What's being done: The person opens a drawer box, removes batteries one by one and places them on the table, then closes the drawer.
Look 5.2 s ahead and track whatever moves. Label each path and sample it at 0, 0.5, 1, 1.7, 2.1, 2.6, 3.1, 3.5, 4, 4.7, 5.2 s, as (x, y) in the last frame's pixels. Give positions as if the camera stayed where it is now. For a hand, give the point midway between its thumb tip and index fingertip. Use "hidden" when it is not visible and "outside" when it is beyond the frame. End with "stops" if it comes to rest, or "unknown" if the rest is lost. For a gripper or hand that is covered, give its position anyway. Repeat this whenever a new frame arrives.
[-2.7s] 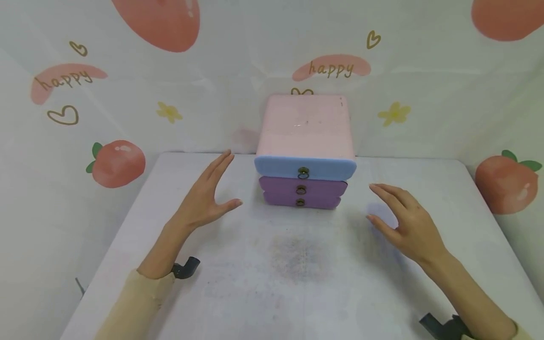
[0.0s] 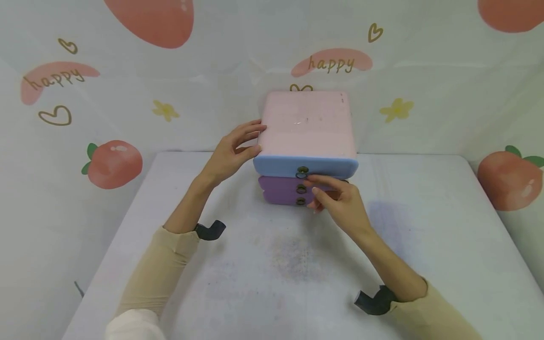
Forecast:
blue plastic drawer: (305, 167) (306, 167) (305, 169) (306, 175) (305, 177) (306, 181) (306, 184) (306, 187) (307, 190) (307, 193) (306, 195)
right hand: (308, 185) (297, 181) (295, 182) (296, 193) (295, 199) (296, 206) (297, 213) (297, 219) (298, 226) (298, 233) (298, 236)

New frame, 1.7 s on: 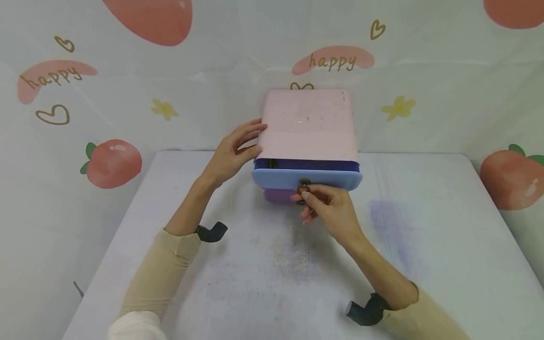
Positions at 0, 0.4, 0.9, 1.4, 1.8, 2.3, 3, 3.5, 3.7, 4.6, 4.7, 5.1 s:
blue plastic drawer: (307, 175) (306, 177) (307, 181) (307, 184) (307, 187) (307, 190) (308, 194) stops
right hand: (296, 193) (296, 199) (297, 207) (297, 214) (298, 220) (298, 226) (299, 234) (299, 237) (299, 238) (300, 242) (300, 243) (301, 249)

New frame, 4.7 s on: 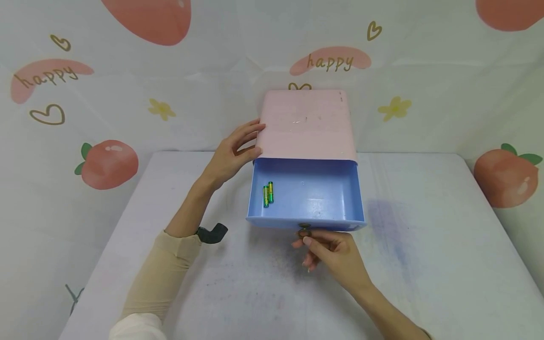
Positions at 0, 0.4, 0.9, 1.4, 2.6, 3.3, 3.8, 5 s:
right hand: (299, 242) (300, 248) (303, 255) (303, 254) (298, 224) (301, 195) (289, 194) (270, 196)

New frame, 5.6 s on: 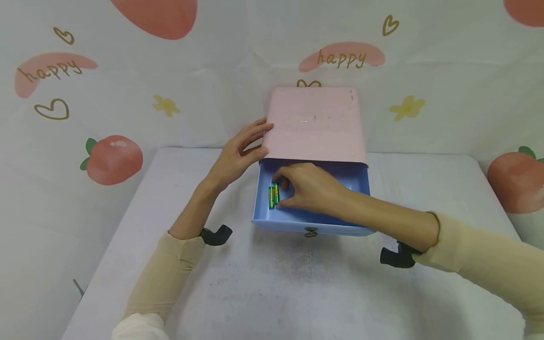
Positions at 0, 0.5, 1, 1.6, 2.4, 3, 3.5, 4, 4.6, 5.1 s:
green and yellow battery: (276, 194) (276, 193) (278, 191) (288, 190) (310, 186) (341, 175) (365, 172) (383, 173) (386, 182) (383, 192)
right hand: (273, 197) (274, 196) (276, 195) (285, 195) (309, 191) (340, 180) (365, 177) (384, 176) (388, 186) (384, 194)

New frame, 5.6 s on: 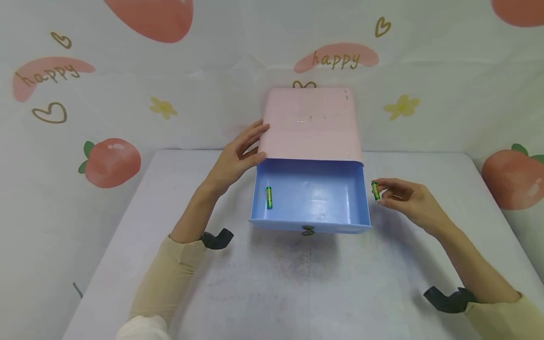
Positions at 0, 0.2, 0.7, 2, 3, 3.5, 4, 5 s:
right hand: (378, 194) (376, 196) (373, 198) (367, 204) (366, 205) (367, 201) (369, 195) (373, 185)

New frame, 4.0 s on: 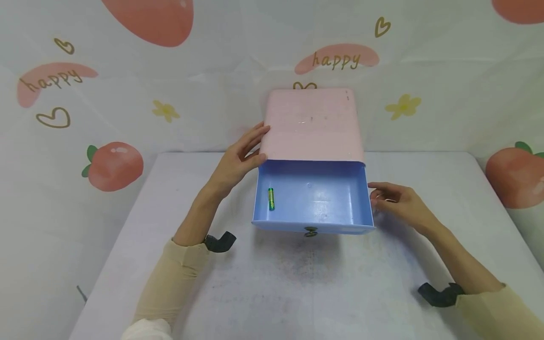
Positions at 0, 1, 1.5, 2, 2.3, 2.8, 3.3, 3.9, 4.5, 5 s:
right hand: (371, 195) (375, 185) (377, 179) (373, 176) (366, 179) (355, 182) (339, 183) (314, 191) (293, 193) (277, 198)

